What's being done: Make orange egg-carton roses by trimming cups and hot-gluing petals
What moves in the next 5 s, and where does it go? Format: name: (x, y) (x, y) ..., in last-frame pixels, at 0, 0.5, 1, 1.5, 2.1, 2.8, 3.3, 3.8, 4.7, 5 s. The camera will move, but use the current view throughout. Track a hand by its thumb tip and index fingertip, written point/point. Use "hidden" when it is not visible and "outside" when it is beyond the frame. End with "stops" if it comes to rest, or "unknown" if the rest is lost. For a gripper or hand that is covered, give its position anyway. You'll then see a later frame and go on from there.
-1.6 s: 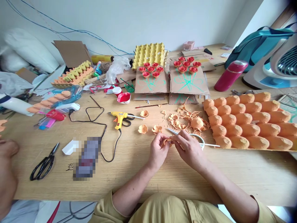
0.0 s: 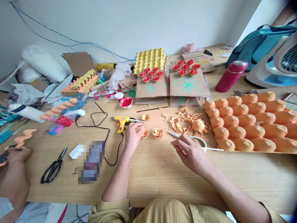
orange egg-carton petal cup: (146, 117) (146, 116) (145, 116) (144, 117) hidden hidden (156, 123) (176, 142) (170, 144) (171, 145)
left hand: (141, 128)/(144, 126) (147, 119)/(148, 114) (147, 119)/(147, 114) (145, 118)/(147, 118) (145, 120)/(147, 121) (142, 119)/(144, 120) (153, 128)/(156, 129) (172, 146)/(179, 147) (171, 144)/(175, 140) (168, 146)/(174, 135)
right hand: (177, 146)/(172, 146) (177, 145)/(173, 146) (177, 145)/(173, 145) (177, 144)/(173, 145) (177, 145)/(173, 145) (177, 144)/(173, 145) (180, 142)/(176, 143) (181, 141)/(180, 145) (177, 144)/(173, 143) (178, 144)/(171, 142)

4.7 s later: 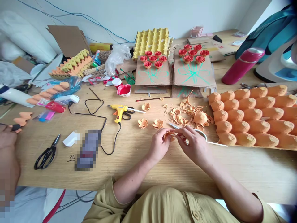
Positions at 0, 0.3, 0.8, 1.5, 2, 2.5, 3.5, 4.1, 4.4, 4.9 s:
left hand: (171, 135)/(175, 132) (167, 138)/(175, 126) (167, 137)/(174, 129) (169, 137)/(176, 135) (170, 136)/(175, 134) (170, 135)/(174, 131) (171, 135)/(172, 136) stops

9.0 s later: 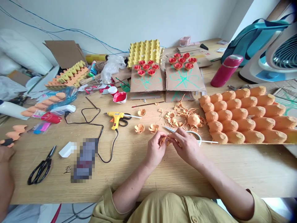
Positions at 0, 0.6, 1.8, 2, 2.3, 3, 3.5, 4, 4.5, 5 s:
left hand: (167, 138)/(167, 139) (167, 138)/(168, 138) (168, 139)/(167, 139) (168, 138)/(166, 139) (171, 138)/(167, 138) (168, 140)/(170, 133) (167, 141)/(171, 135) (165, 142)/(169, 137) (165, 140)/(168, 136) (168, 138)/(169, 139)

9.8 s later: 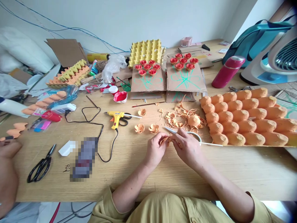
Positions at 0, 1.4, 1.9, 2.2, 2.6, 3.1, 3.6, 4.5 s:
orange egg-carton petal cup: (166, 141) (165, 140) (164, 140) (165, 140) (165, 139) (153, 134) (163, 140) (168, 144)
thin white stick: (198, 142) (194, 142) (194, 140) (194, 141) (192, 142) (180, 139) (201, 136) (193, 131)
left hand: (169, 139)/(169, 139) (168, 138)/(167, 138) (167, 138)/(166, 139) (168, 139)/(166, 139) (168, 137)/(164, 137) (157, 132)/(155, 131) (171, 146)/(165, 133) (169, 148)/(170, 139)
right hand: (173, 138)/(171, 140) (172, 138)/(169, 138) (171, 138)/(168, 139) (172, 139)/(167, 139) (171, 138)/(168, 137) (185, 140)/(184, 143) (201, 135)/(200, 137) (194, 131)/(195, 131)

